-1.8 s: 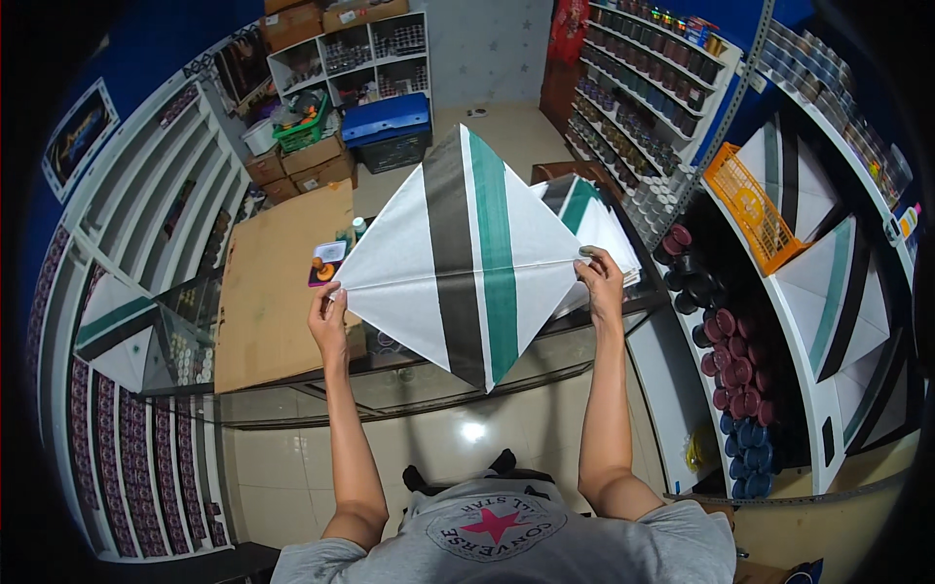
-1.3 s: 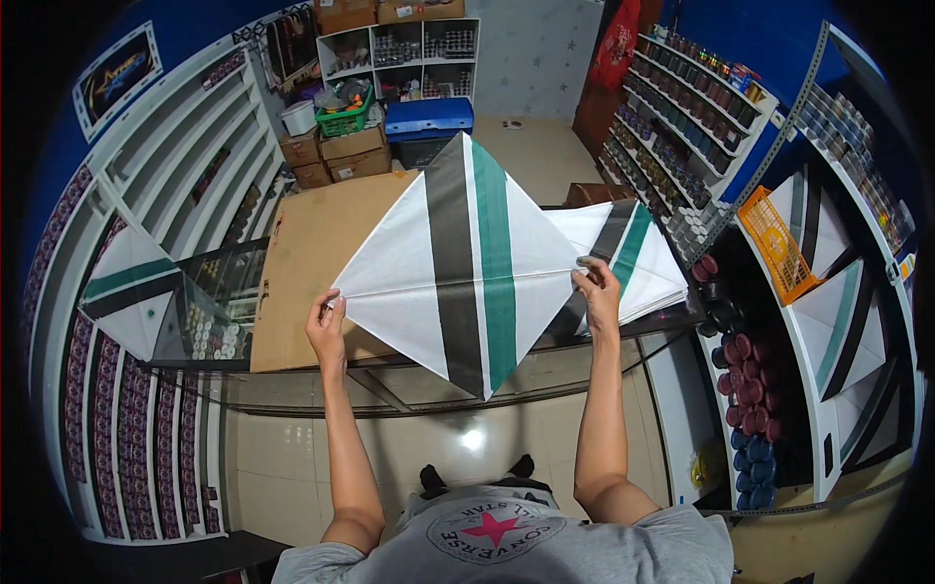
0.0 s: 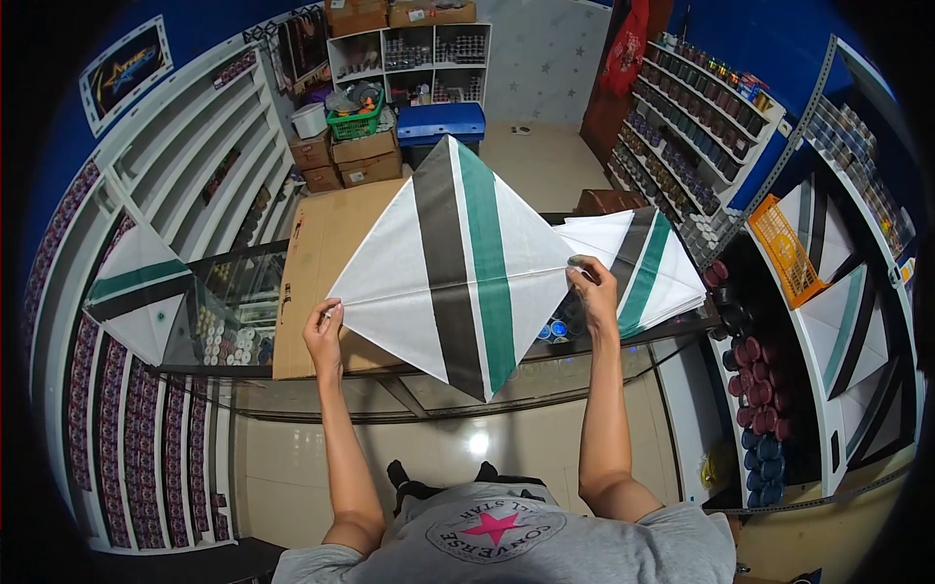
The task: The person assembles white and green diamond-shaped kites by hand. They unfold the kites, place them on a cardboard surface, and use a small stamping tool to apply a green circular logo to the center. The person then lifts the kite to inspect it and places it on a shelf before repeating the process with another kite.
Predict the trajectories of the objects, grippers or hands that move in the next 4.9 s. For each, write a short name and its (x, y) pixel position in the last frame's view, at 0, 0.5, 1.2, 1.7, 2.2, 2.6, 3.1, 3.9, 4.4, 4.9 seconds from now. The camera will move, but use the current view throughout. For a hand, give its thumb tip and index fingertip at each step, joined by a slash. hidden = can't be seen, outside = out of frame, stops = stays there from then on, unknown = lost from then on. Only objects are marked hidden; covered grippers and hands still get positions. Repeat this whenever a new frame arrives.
white kite with green and black stripes: (454, 276) (374, 266) (304, 269) (312, 255) (321, 263) (313, 269) (301, 263) (319, 300) (318, 298) (330, 283)
left hand: (339, 307)/(337, 302) (276, 300)/(274, 295) (227, 305)/(226, 300) (241, 311)/(240, 306) (254, 297)/(256, 286) (254, 245)/(259, 237) (241, 245)/(242, 237) (242, 290)/(242, 283) (243, 304)/(245, 300) (259, 297)/(260, 292)
right hand: (568, 273)/(570, 263) (493, 256)/(495, 246) (404, 260)/(407, 246) (381, 285)/(382, 269) (404, 282)/(401, 270) (395, 286)/(391, 275) (394, 290)/(395, 277) (421, 306)/(417, 292) (403, 272)/(401, 263) (406, 247)/(402, 241)

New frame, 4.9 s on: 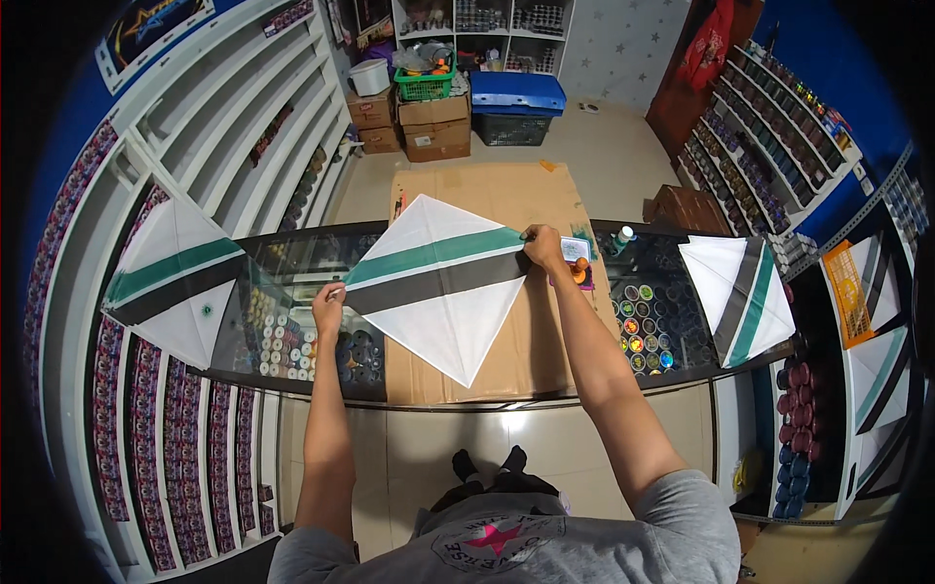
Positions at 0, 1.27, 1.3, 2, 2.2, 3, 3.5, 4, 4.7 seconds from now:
stamp with orange handle: (579, 269) (566, 271) (566, 272) (489, 295) (475, 299) (495, 278) (563, 269) (567, 270) (572, 272)
left hand: (342, 290)/(342, 284) (424, 299)/(419, 283) stops
right hand: (528, 244)/(522, 235) (565, 269)/(572, 258) (566, 269)/(572, 257) (493, 293)/(499, 283) (478, 299)/(482, 289) (503, 276)/(506, 266) (566, 268)/(572, 261) (552, 248)/(564, 230) (518, 247)/(513, 232)

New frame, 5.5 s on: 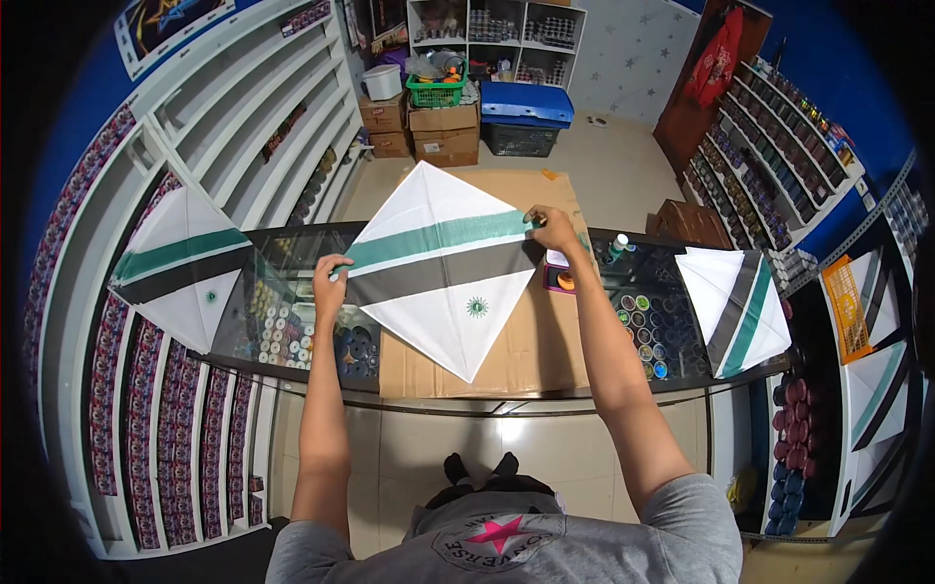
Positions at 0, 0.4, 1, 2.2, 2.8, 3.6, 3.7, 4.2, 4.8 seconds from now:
white kite with green and black stripes: (443, 260) (440, 213) (447, 201) (465, 218) (441, 225) (409, 244) (394, 251) (300, 273) (266, 283)
left hand: (344, 273)/(348, 264) (324, 231)/(329, 224) (320, 219)/(326, 214) (334, 212)/(339, 205) (310, 168)/(312, 161) (281, 195)/(284, 185) (269, 204)/(271, 195) (201, 237)/(202, 229) (177, 252)/(178, 244)
right hand: (529, 234)/(526, 220) (549, 192)/(549, 178) (564, 184)/(565, 169) (496, 112)/(494, 93) (531, 141)/(527, 126) (504, 156)/(498, 144) (488, 158)/(481, 146) (386, 182)/(382, 167) (336, 185)/(330, 173)

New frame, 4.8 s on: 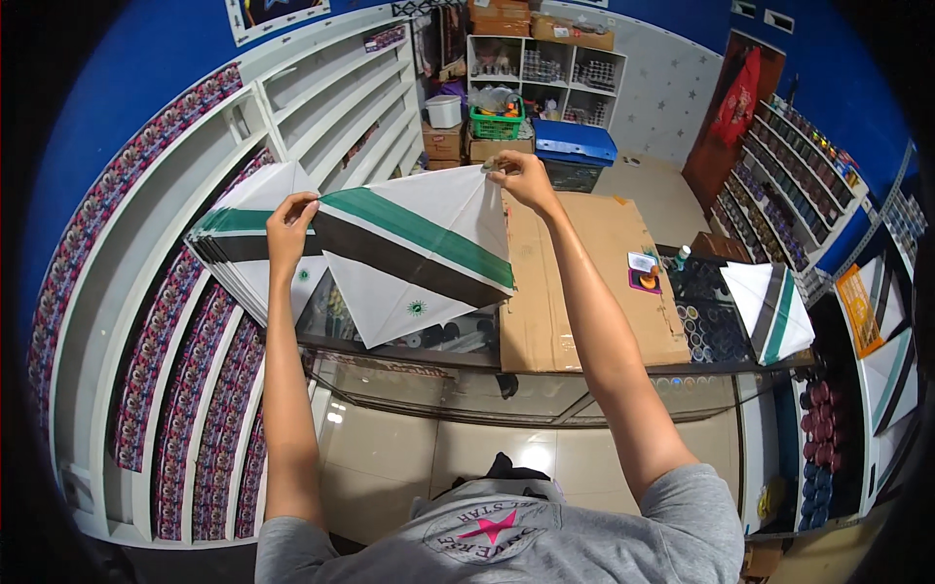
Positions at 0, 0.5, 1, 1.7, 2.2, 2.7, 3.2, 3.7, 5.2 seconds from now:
white kite with green and black stripes: (418, 248) (383, 241) (350, 241) (304, 248) (284, 245) (275, 247) (276, 251) (275, 250) (275, 240)
left hand: (314, 205)/(314, 199) (286, 206)/(286, 201) (255, 215)/(255, 210) (229, 224)/(229, 219) (222, 224)/(221, 220) (215, 233)/(215, 229) (218, 243)/(217, 239) (218, 241)/(218, 235) (402, 254)/(403, 242)
right hand: (493, 175)/(487, 165) (451, 172)/(450, 161) (406, 165)/(405, 157) (353, 174)/(352, 167) (329, 167)/(327, 161) (312, 165)/(307, 160) (313, 174)/(304, 168) (324, 175)/(314, 165) (517, 254)/(522, 240)

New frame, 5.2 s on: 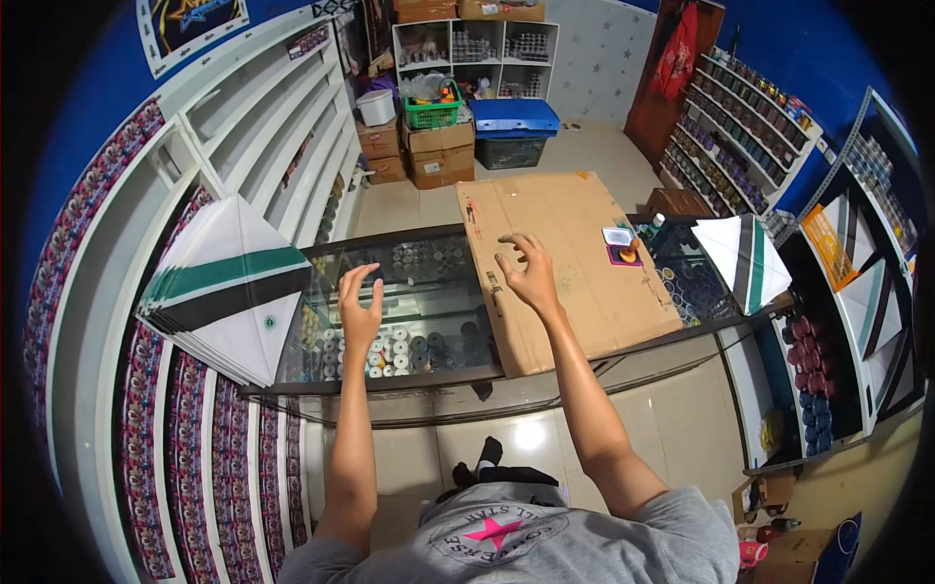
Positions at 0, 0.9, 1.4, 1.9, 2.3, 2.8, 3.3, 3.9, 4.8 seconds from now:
left hand: (377, 280)/(375, 266) (513, 361)/(515, 354) (521, 470)/(517, 471) (522, 472)/(521, 473) (535, 455)/(535, 455) (593, 444)/(593, 445) (588, 453)/(587, 450) (591, 440)/(593, 442) (633, 436)/(632, 435)
right hand: (502, 258)/(504, 241) (589, 356)/(592, 346) (600, 479)/(602, 482) (603, 474)/(601, 475) (617, 473)/(615, 474) (656, 464)/(653, 464) (653, 462)/(648, 462) (659, 461)/(655, 460) (695, 446)/(692, 449)

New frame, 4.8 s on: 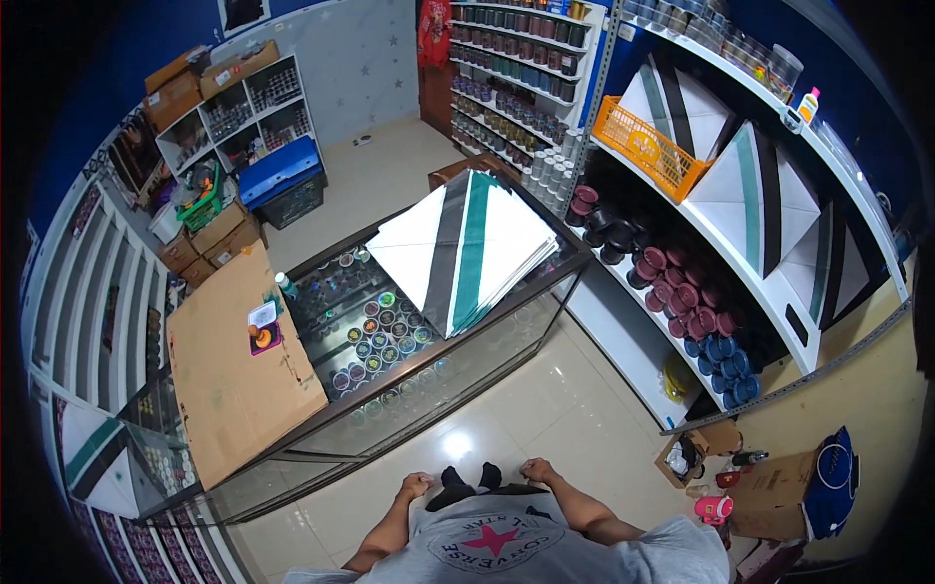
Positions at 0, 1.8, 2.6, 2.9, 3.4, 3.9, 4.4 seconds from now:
left hand: (431, 483)/(433, 479) (434, 296)/(426, 272) (407, 273)/(394, 250) (403, 285)/(394, 262) (408, 294)/(401, 273) (408, 294)/(401, 274) (392, 280)/(383, 266)
right hand: (520, 472)/(520, 474) (539, 266)/(549, 243) (532, 247)/(539, 229) (531, 247)/(538, 232) (532, 244)/(537, 235) stops

